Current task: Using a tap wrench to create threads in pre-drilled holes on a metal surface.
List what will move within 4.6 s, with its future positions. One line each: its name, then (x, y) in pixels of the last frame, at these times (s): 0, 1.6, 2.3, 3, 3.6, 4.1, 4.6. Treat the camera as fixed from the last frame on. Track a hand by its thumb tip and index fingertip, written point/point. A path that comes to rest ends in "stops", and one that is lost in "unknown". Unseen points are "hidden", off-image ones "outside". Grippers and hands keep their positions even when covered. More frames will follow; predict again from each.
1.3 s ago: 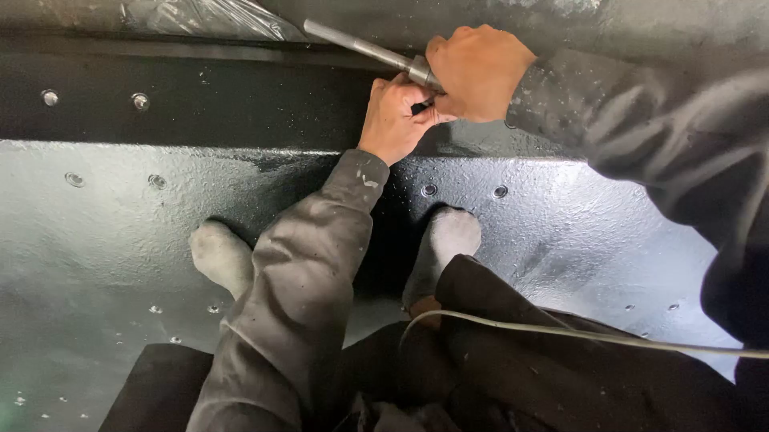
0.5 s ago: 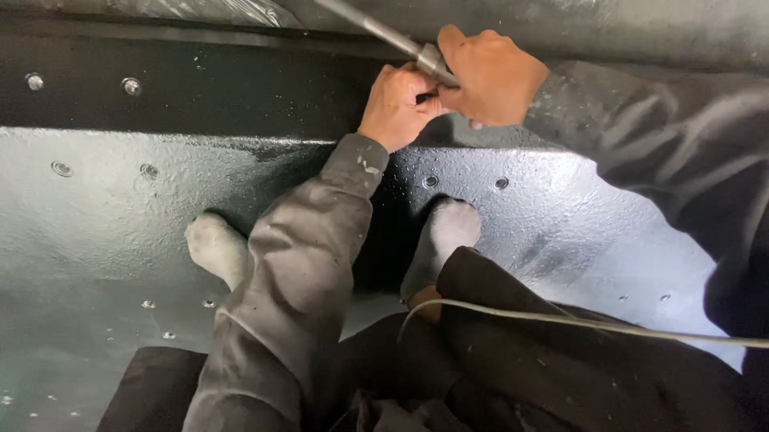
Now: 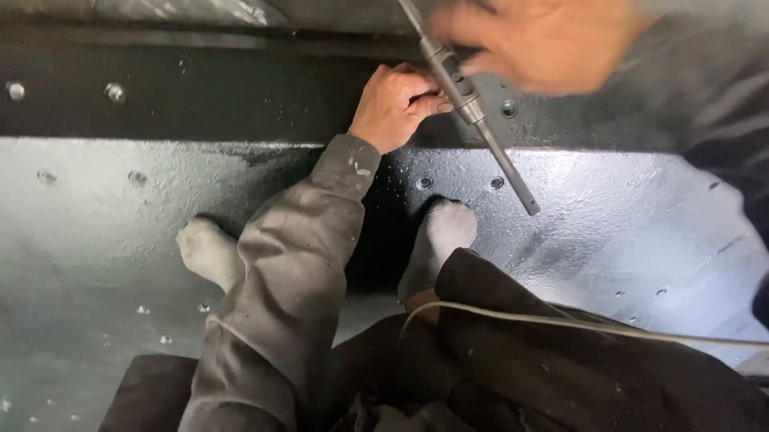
steel tap wrench with tap: (455, 80) (449, 83) (445, 77) (435, 76) (437, 67) (441, 86) (439, 87)
left hand: (453, 106)/(452, 93) (443, 107)/(429, 106) (435, 107)/(437, 98) (442, 114)/(432, 102) (434, 110)/(435, 90) (428, 110)/(429, 99) (426, 109)/(412, 80)
right hand: (465, 81)/(442, 33) (457, 77)/(436, 73) (450, 83)/(432, 24) (385, 94)/(331, 74) (387, 59)/(358, 47) (448, 191)/(404, 155) (372, 181)/(383, 130)

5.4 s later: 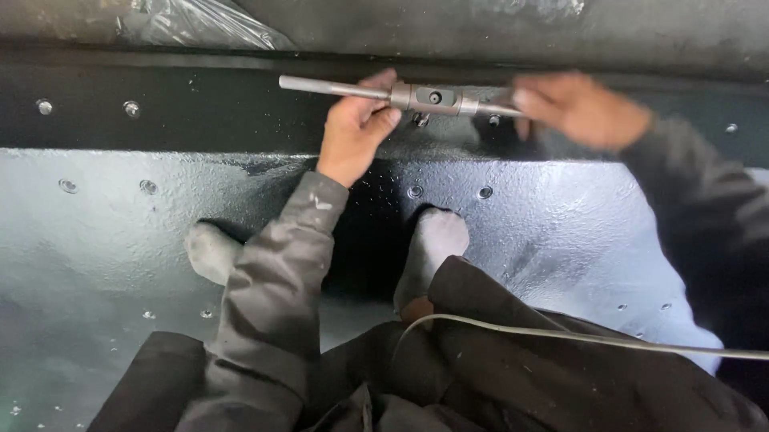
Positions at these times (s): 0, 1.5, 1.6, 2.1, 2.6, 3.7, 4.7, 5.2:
steel tap wrench with tap: (435, 98) (444, 83) (438, 98) (430, 83) (417, 90) (431, 96) (431, 95) (429, 110)
left hand: (396, 111)/(392, 71) (476, 174)/(445, 98) (442, 180)/(423, 114) (398, 16)/outside (423, 128)/(404, 93) (412, 93)/(406, 76) (339, 131)/(337, 99) outside
right hand: (508, 111)/(495, 90) (459, 48)/outside (451, 47)/(441, 11) (472, 161)/(475, 145) (408, 76)/(405, 62) (466, 159)/(491, 139) (455, 104)/(470, 62) (465, 205)/(475, 206)

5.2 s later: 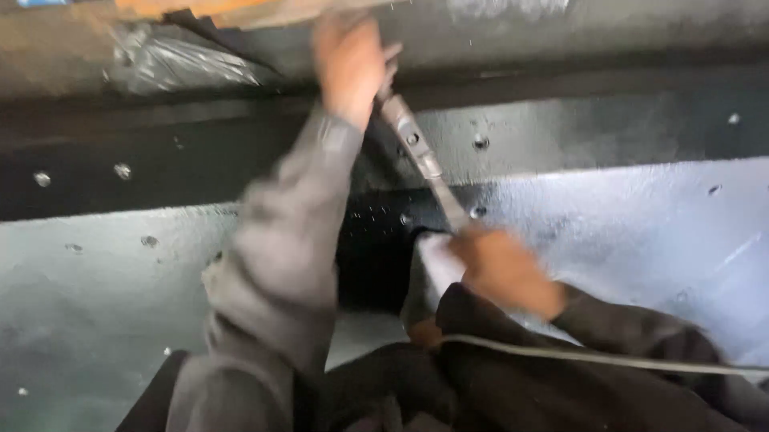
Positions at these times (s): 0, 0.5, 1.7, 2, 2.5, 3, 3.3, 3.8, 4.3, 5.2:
steel tap wrench with tap: (412, 138) (407, 131) (406, 122) (402, 125) (406, 137) (409, 132) (402, 141) (409, 125) stops
left hand: (355, 16)/(362, 22) (459, 210)/(422, 180) (362, 81)/(338, 39) (468, 205)/(469, 202) (335, 195)/(322, 191) (311, 110)/(306, 93) (347, 64)/(346, 49) (367, 60)/(382, 22) (412, 50)/(427, 46) (392, 221)/(359, 165)
right hand: (458, 230)/(470, 226) (406, 57)/(379, 21) (474, 121)/(478, 110) (357, 82)/(348, 53) (448, 102)/(480, 100) (466, 157)/(494, 161) (444, 212)/(467, 185) (437, 181)/(452, 196) (390, 182)/(373, 214) (462, 1)/(468, 5)

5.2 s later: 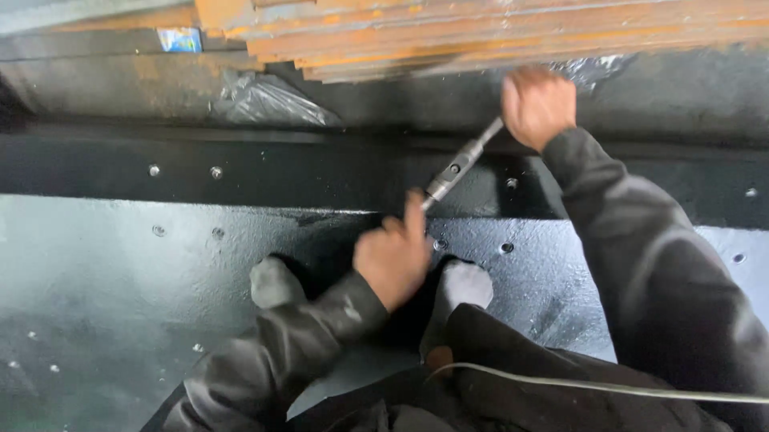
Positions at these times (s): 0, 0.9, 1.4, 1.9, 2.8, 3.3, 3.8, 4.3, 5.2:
left hand: (431, 244)/(411, 193) (622, 227)/(594, 203) (624, 154)/(623, 137) (444, 171)/(447, 146) (452, 195)/(441, 164) (453, 184)/(450, 163) (447, 181)/(447, 171) (443, 188)/(447, 159) (446, 187)/(450, 166)
right hand: (506, 81)/(511, 85) (631, 176)/(633, 171) (641, 176)/(640, 170) (639, 181)/(640, 173) (415, 152)/(430, 116) (332, 215)/(347, 196) (551, 242)/(548, 236) (488, 96)/(496, 95) (476, 124)/(502, 137)

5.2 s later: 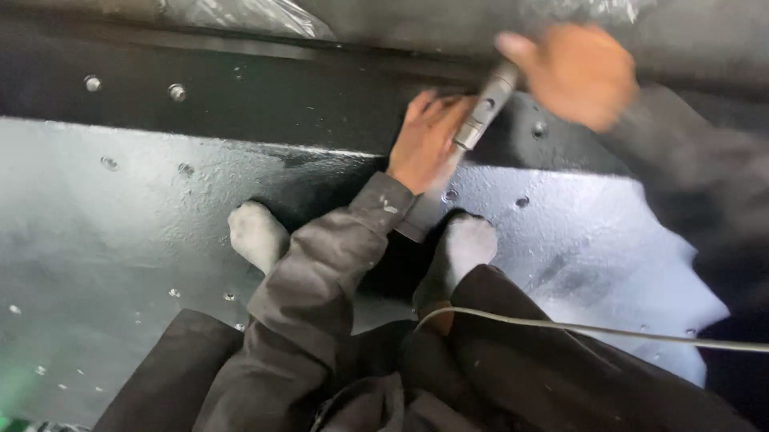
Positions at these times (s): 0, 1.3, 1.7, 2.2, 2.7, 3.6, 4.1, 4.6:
steel tap wrench with tap: (487, 107) (483, 111) (485, 108) (484, 105) (483, 108) (480, 109) (469, 85) (599, 90)
left hand: (467, 133)/(474, 106) (463, 131)/(469, 120) (462, 131)/(477, 124) (472, 128)/(472, 121) (474, 131)/(475, 116) (472, 130)/(472, 115) (460, 117)/(472, 106) (579, 123)/(592, 97)
right hand: (512, 53)/(539, 72) (497, 113)/(493, 77) (487, 139)/(454, 99) (487, 143)/(497, 84) (491, 101)/(480, 57) (476, 136)/(471, 97) (458, 126)/(505, 70) (577, 121)/(592, 69)

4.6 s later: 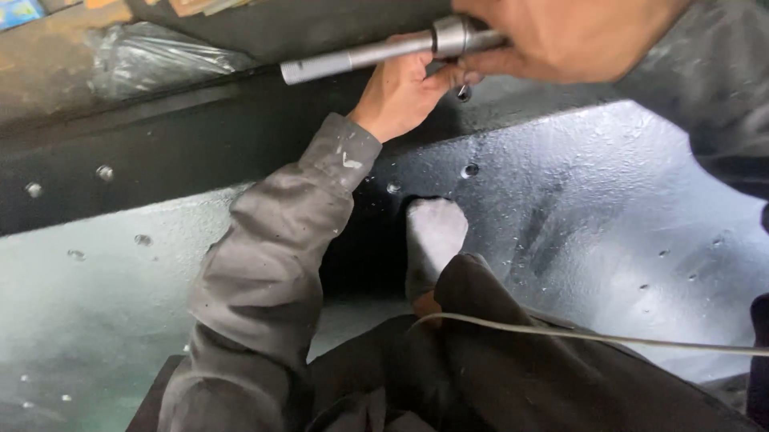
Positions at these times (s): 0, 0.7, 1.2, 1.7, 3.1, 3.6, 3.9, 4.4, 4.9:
steel tap wrench with tap: (478, 35) (476, 54) (467, 56) (480, 65) (482, 65) (476, 70) (478, 66) stops
left hand: (477, 75)/(481, 43) (468, 83)/(472, 75) (464, 89)/(464, 81) (483, 90)/(480, 73) (469, 95)/(469, 82) (467, 96)/(468, 85) (469, 91)/(470, 88) (465, 95)/(472, 66) (463, 95)/(466, 87)
right hand: (463, 76)/(458, 16) (468, 85)/(476, 36) (463, 74)/(481, 39) (484, 57)/(429, 53) (473, 81)/(521, 50) (485, 105)/(492, 45) (478, 42)/(522, 3) (487, 99)/(536, 78) (463, 123)/(471, 48)

